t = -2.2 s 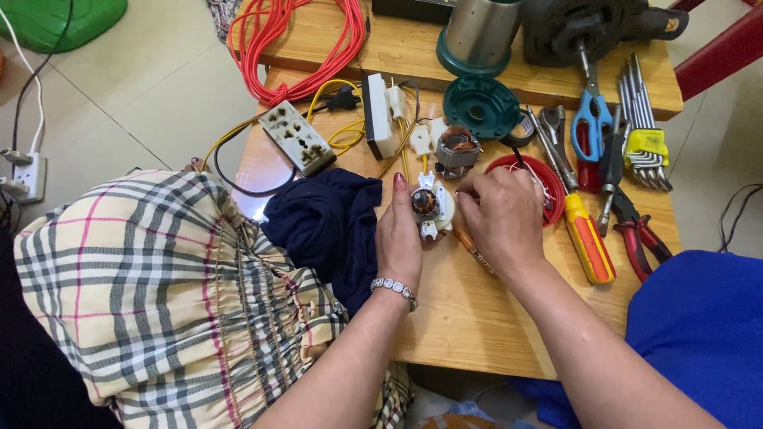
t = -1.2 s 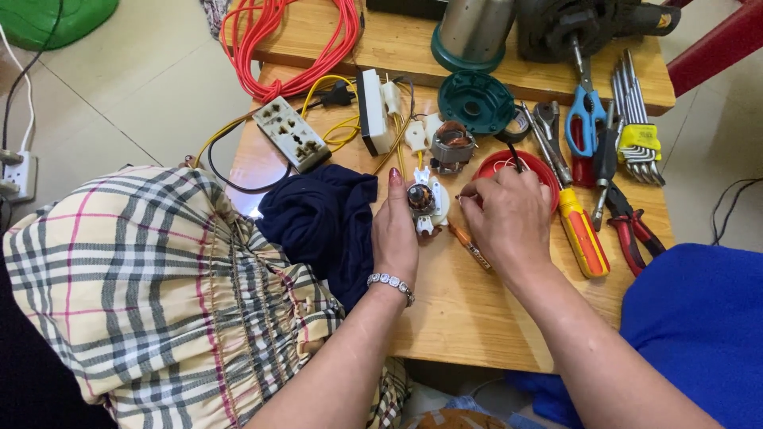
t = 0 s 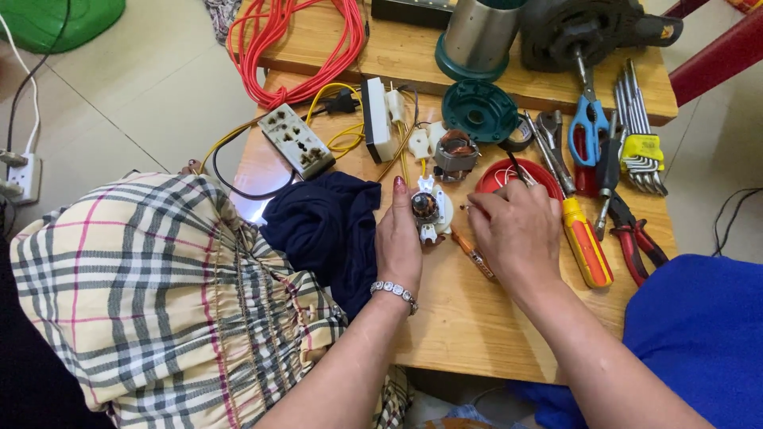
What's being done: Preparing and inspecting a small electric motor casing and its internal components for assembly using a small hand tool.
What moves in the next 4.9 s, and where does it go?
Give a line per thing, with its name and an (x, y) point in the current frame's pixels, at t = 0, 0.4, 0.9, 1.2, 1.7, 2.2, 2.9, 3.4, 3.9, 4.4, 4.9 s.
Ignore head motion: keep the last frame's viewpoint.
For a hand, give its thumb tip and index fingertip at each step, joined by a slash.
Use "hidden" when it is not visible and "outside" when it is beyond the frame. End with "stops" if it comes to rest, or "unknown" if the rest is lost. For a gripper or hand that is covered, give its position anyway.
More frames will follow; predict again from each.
left hand: (399, 180)/(421, 191) (400, 179)/(422, 192) (402, 180)/(425, 191) (404, 179)/(427, 192) (404, 180)/(426, 193) (408, 182)/(426, 190) (412, 183)/(429, 193) (416, 185)/(431, 194) (422, 185)/(433, 194) (416, 184)/(430, 191) (416, 183)/(427, 194)
right hand: (472, 208)/(473, 201) (467, 209)/(467, 204) (462, 205)/(466, 200) (460, 204)/(466, 200) (467, 201)/(474, 196) (461, 193)/(459, 194) (460, 194)/(462, 189) (452, 210)/(448, 197) (460, 206)/(454, 196) (466, 201)/(462, 189) (452, 206)/(452, 197)

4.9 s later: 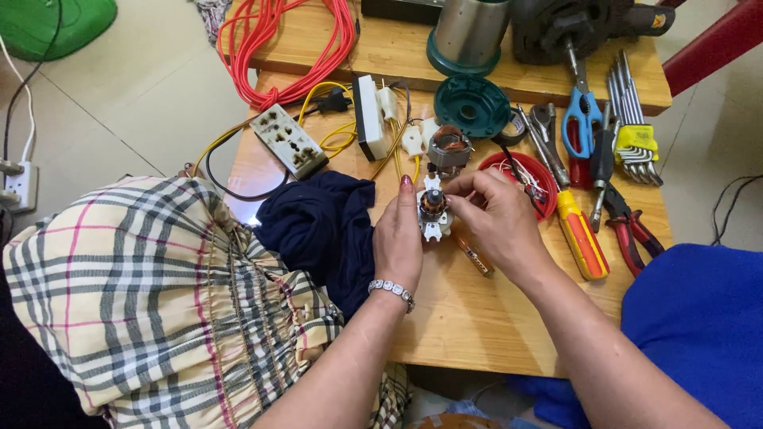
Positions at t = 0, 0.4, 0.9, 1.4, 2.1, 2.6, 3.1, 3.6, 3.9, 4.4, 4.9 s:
left hand: (408, 180)/(421, 191) (406, 181)/(423, 192) (390, 178)/(414, 185) (410, 179)/(421, 185) (406, 180)/(419, 188) (406, 179)/(419, 187) (406, 179)/(419, 188) (420, 181)/(429, 186) (421, 183)/(431, 189) stops
right hand: (446, 203)/(446, 193) (462, 192)/(455, 185) (478, 202)/(473, 194) (476, 210)/(471, 191) (465, 205)/(467, 199) (467, 203)/(470, 199) (480, 190)/(482, 174) (459, 195)/(461, 183) (451, 205)/(449, 189) (457, 191)/(460, 180) (444, 201)/(447, 187)

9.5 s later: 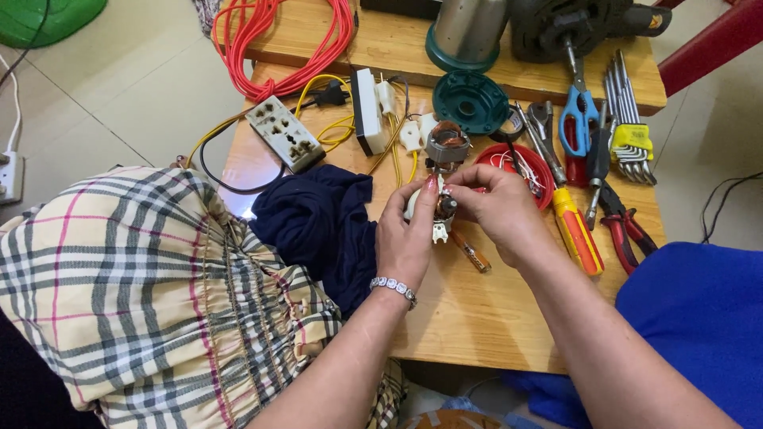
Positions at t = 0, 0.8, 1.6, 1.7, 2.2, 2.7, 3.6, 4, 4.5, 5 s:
small orange tester screwdriver: (467, 248) (467, 248) (467, 248) (467, 248) (467, 248) (467, 248) (467, 248) (467, 248) (467, 235) (510, 220)
right hand: (445, 190)/(449, 182) (444, 188)/(451, 186) (448, 193)/(451, 185) (443, 191)/(450, 181) (444, 191)/(449, 185) (443, 191)/(448, 182) (446, 190)/(450, 180) (475, 194)/(470, 185) (465, 247)/(471, 232) (518, 215)/(491, 192)

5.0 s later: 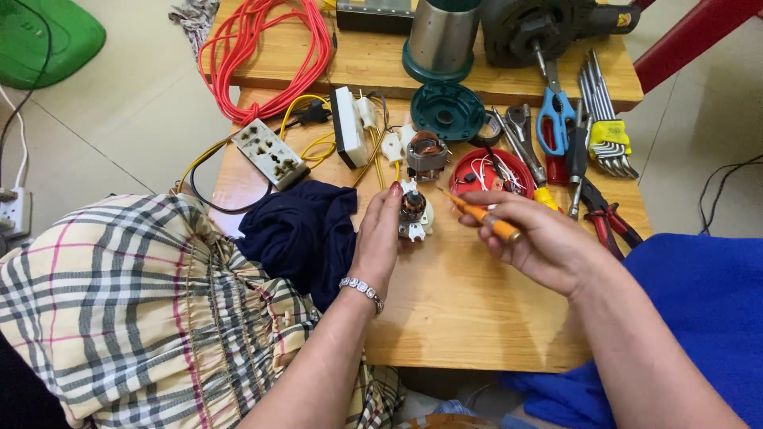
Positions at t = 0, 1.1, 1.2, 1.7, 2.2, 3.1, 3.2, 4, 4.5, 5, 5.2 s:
small orange tester screwdriver: (484, 218) (516, 138) (508, 136) (472, 149) (468, 153) (463, 156) (463, 156) (452, 161) (455, 162) (458, 162) (461, 161)
left hand: (407, 184)/(410, 188) (448, 236)/(427, 206) (449, 235)/(411, 185) (446, 240)/(422, 197) stops
right hand: (494, 213)/(469, 193) (511, 144)/(512, 134) (502, 141)/(499, 130) (467, 158)/(473, 130) (466, 163)/(467, 131) (466, 166)/(463, 129) (463, 168)/(461, 130) (453, 174)/(448, 153) (447, 173)/(457, 161) (445, 177)/(452, 162) (449, 176)/(461, 160)

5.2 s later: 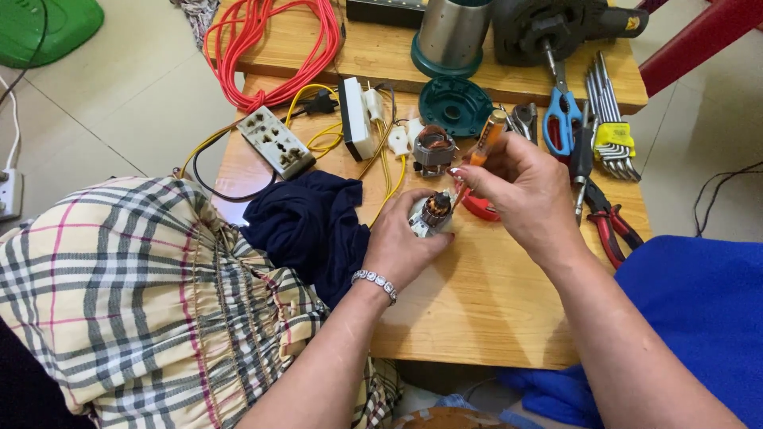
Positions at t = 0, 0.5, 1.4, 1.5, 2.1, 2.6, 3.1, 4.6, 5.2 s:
right hand: (461, 173)/(474, 158) (461, 178)/(468, 160) (463, 177)/(472, 158) (469, 185)/(467, 163) (469, 180)/(464, 159) (465, 177)/(468, 155) (485, 173)/(476, 150) (464, 183)/(464, 169) (462, 189)/(459, 173)

